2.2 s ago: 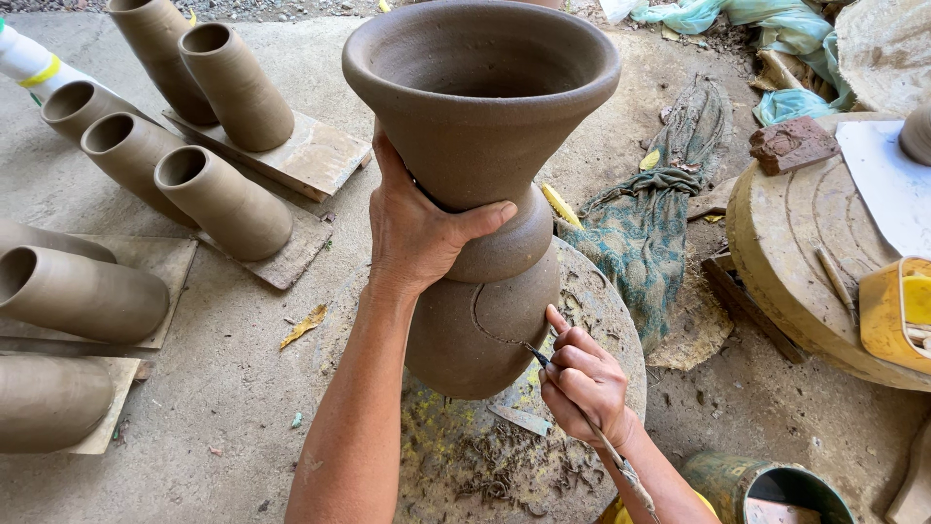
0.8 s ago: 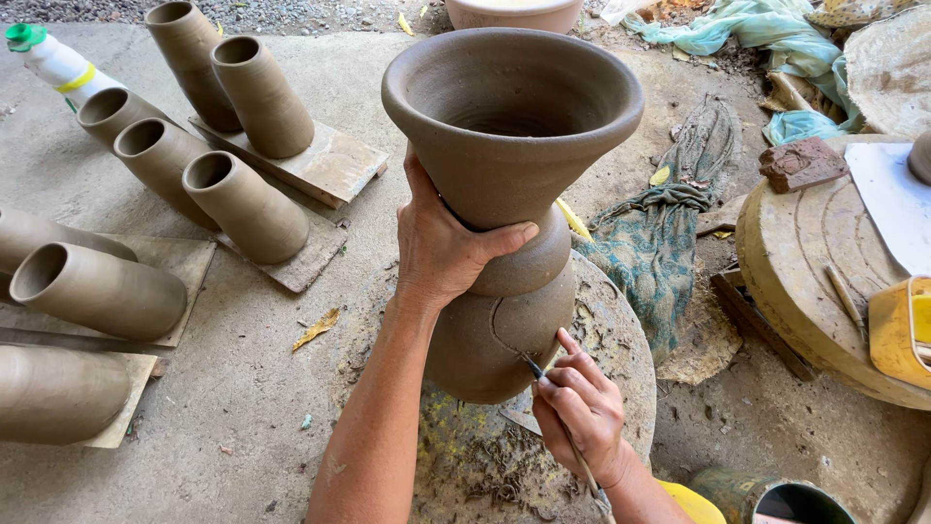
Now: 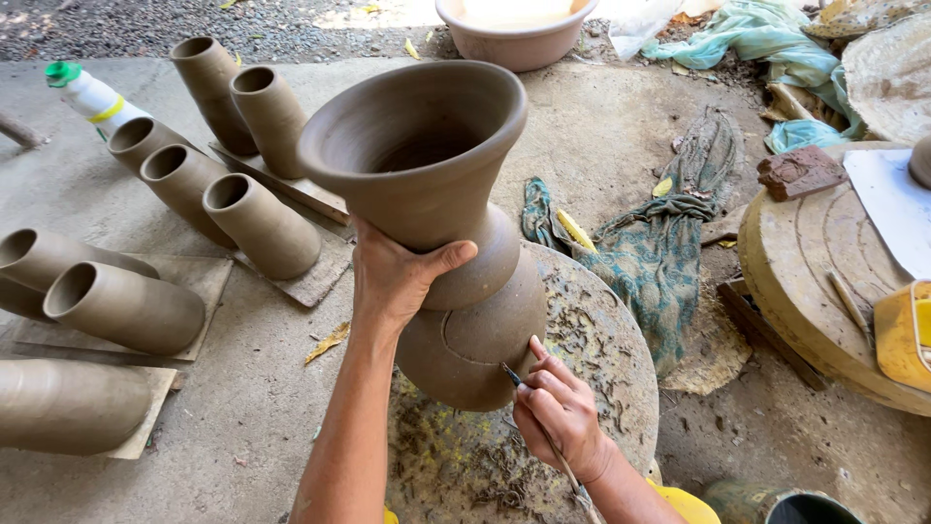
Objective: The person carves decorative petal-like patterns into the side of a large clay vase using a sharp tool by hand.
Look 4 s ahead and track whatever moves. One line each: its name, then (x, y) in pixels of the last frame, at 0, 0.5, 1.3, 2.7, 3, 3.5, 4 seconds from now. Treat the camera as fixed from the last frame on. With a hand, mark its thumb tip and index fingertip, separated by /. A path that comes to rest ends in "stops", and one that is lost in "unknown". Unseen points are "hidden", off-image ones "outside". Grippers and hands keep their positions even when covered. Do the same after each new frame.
thin carving tool: (554, 444) (567, 363) (558, 367) (562, 416) (563, 426) (559, 431) (558, 436)
left hand: (475, 245)/(384, 172) (464, 238)/(359, 184) (463, 247)/(386, 199) (463, 232)/(377, 193) stops
right hand: (522, 394)/(524, 401) (514, 314)/(520, 318) (506, 313)/(513, 315) (522, 348)/(529, 364) (518, 362)/(536, 382) (514, 373)/(532, 390) (511, 380)/(533, 398)

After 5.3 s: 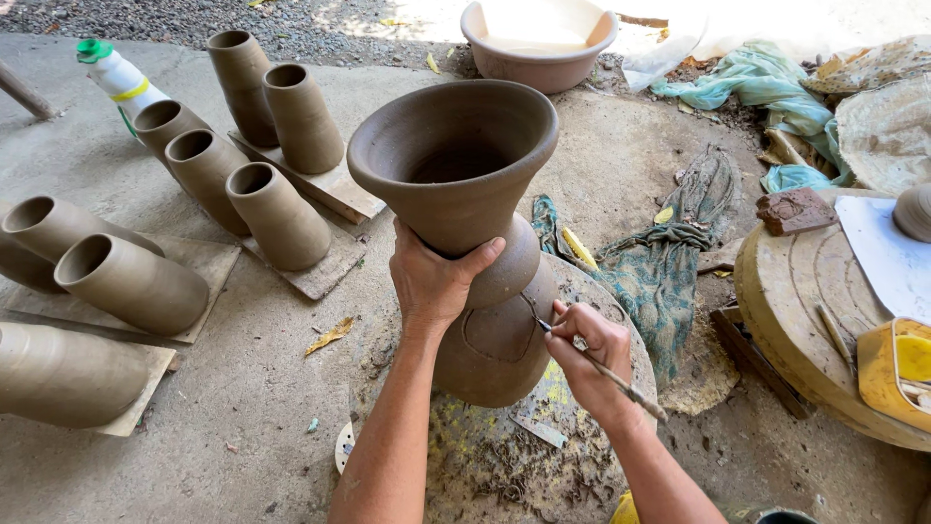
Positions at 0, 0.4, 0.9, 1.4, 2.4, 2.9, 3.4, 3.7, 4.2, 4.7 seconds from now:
large clay vase: (468, 240) (470, 239) (471, 240) (470, 244) (474, 242) (478, 243) (479, 242) (484, 244) (486, 243) (495, 259)
thin carving tool: (602, 370) (580, 433) (554, 447) (558, 393) (563, 416) (576, 430) (586, 437) (588, 442) (516, 432) (578, 445)
left hand: (503, 243)/(430, 203) (503, 238)/(427, 202) (505, 241)/(427, 203) (507, 249)/(429, 212) (514, 248)/(432, 211) (516, 246)/(436, 209) (519, 246)/(440, 208) (520, 248)/(442, 207) (523, 255)/(445, 209) (535, 278)/(450, 223)
right hand: (554, 328)/(560, 341) (542, 374)/(543, 389) (533, 384)/(533, 401) (517, 331)/(523, 339) (528, 357)/(538, 373) (540, 370)/(556, 390) (543, 378)/(560, 395) (544, 381)/(562, 402) (487, 398)/(479, 382) (567, 385)/(556, 350)

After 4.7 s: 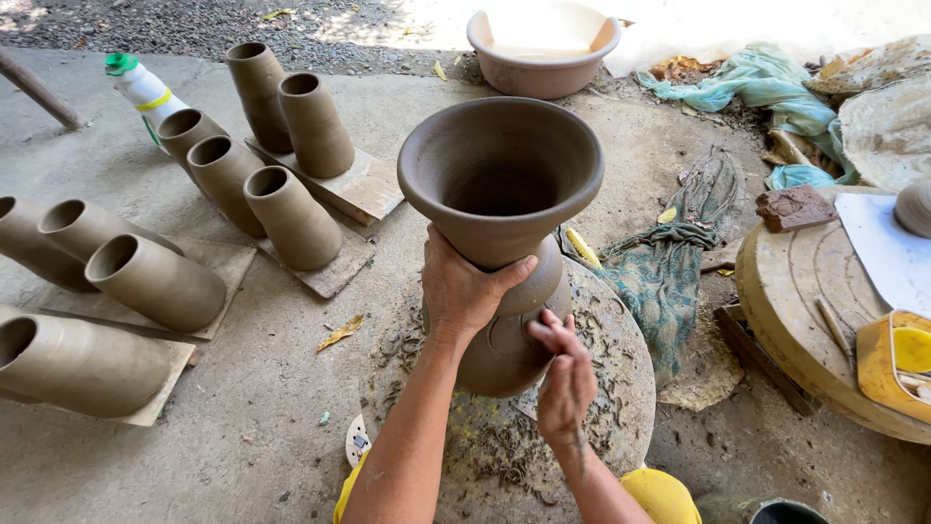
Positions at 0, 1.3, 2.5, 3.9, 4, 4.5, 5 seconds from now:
large clay vase: (499, 245) (514, 276) (509, 273) (499, 263) (499, 261) (501, 273) (510, 255)
thin carving tool: (576, 415) (538, 482) (537, 481) (633, 446) (627, 454) (614, 445) (625, 450)
left hand: (536, 261)/(457, 212) (534, 323)/(495, 270) (532, 329)/(500, 283) (514, 382)/(421, 307) (512, 385)/(422, 305) (512, 365)/(412, 297) (552, 289)/(453, 228)
right hand: (565, 360)/(555, 329) (512, 411)/(515, 413) (525, 427)/(524, 439) (614, 390)/(599, 384) (606, 397)/(596, 388) (589, 398)/(580, 394) (588, 406)/(592, 400)

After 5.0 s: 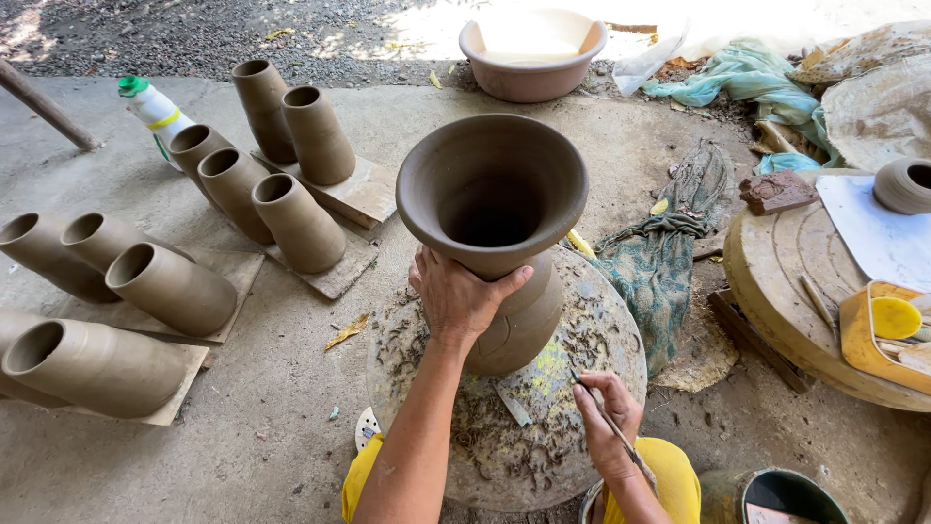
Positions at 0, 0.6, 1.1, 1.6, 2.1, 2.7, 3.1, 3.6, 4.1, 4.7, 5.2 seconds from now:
large clay vase: (495, 245) (479, 226) (480, 225) (483, 226) (484, 225) (483, 223) stops
thin carving tool: (612, 425) (548, 353) (542, 349) (536, 353) (540, 356) (548, 357) (557, 360) (563, 358) (569, 362) (568, 369) (579, 373)
left hand: (533, 272)/(443, 223) (512, 233)/(451, 195) (514, 235)/(448, 204) (518, 233)/(452, 203) (520, 232)/(450, 204) (517, 229)/(448, 199) (512, 227)/(446, 195) (506, 226)/(445, 189) (504, 226)/(448, 184) (500, 228)/(453, 185) (500, 232)/(458, 184)
right hand: (576, 386)/(580, 380) (520, 306)/(523, 307) (515, 299)/(520, 300) (517, 302)/(522, 305) (521, 309)/(524, 314) (525, 317)/(530, 322) (525, 317)/(533, 327) (530, 323)/(539, 328) (537, 328)/(547, 333) (536, 331)/(541, 337) (544, 334)/(554, 341)

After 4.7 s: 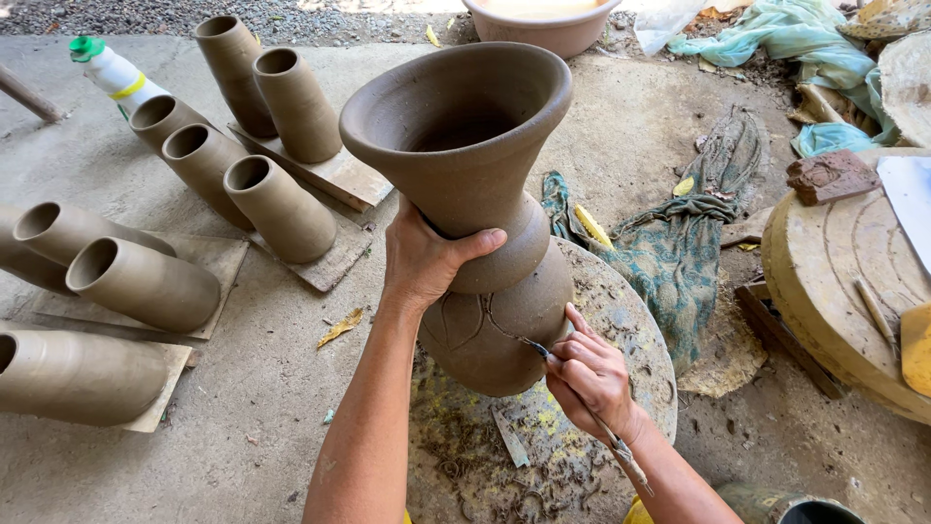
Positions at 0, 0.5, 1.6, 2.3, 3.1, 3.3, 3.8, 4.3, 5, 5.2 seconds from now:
thin carving tool: (589, 412) (603, 417) (605, 322) (596, 340) (596, 384) (594, 402) (579, 421) (625, 361) (609, 309) (616, 311)
left hand: (504, 238)/(443, 175) (504, 243)/(450, 174) (496, 230)/(427, 174) (506, 231)/(434, 174) (505, 224)/(430, 173) (506, 224)/(428, 173) (505, 219)/(428, 172) (498, 231)/(439, 172) stops
right hand: (549, 360)/(555, 370) (559, 363)/(572, 375) (548, 288)/(552, 287) (550, 295)/(560, 302) (559, 331)/(567, 348) (554, 345)/(564, 361) (544, 361)/(555, 377) (576, 320)/(570, 308) (551, 291)/(557, 290) (557, 294)/(568, 299)

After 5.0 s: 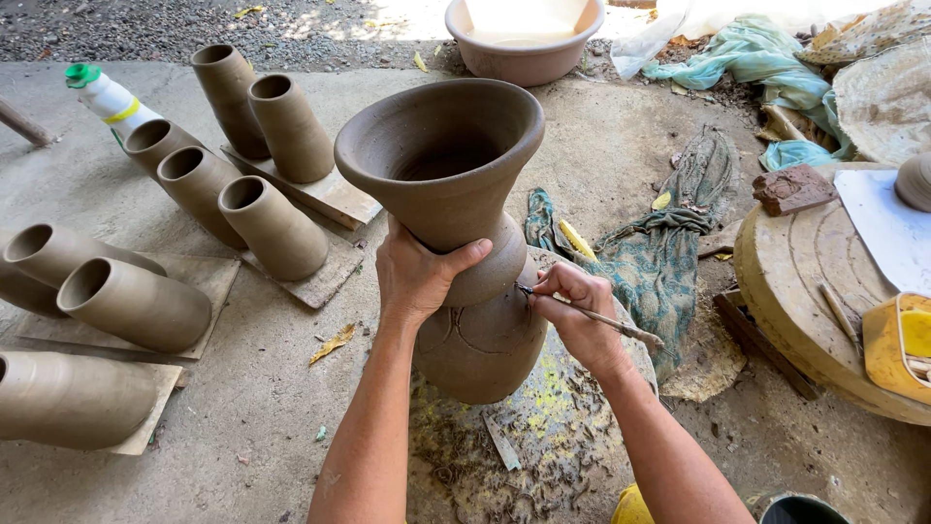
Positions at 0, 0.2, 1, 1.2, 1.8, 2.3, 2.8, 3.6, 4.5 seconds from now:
thin carving tool: (591, 314) (597, 317) (600, 314) (605, 332) (593, 377) (579, 411) (547, 417) (545, 424) (583, 365)
left hand: (490, 247)/(426, 198) (490, 247)/(430, 199) (490, 242)/(427, 196) (489, 240)/(425, 196) (495, 233)/(417, 199) (496, 229)/(412, 200) (499, 236)/(416, 206) stops
right hand: (536, 299)/(542, 298) (542, 302)/(552, 306) (539, 297)/(548, 300) (548, 309)/(558, 320) (546, 336)/(557, 353) (537, 356)/(544, 364) (508, 360)/(514, 368) (511, 364)/(514, 375) (529, 317)/(534, 320)

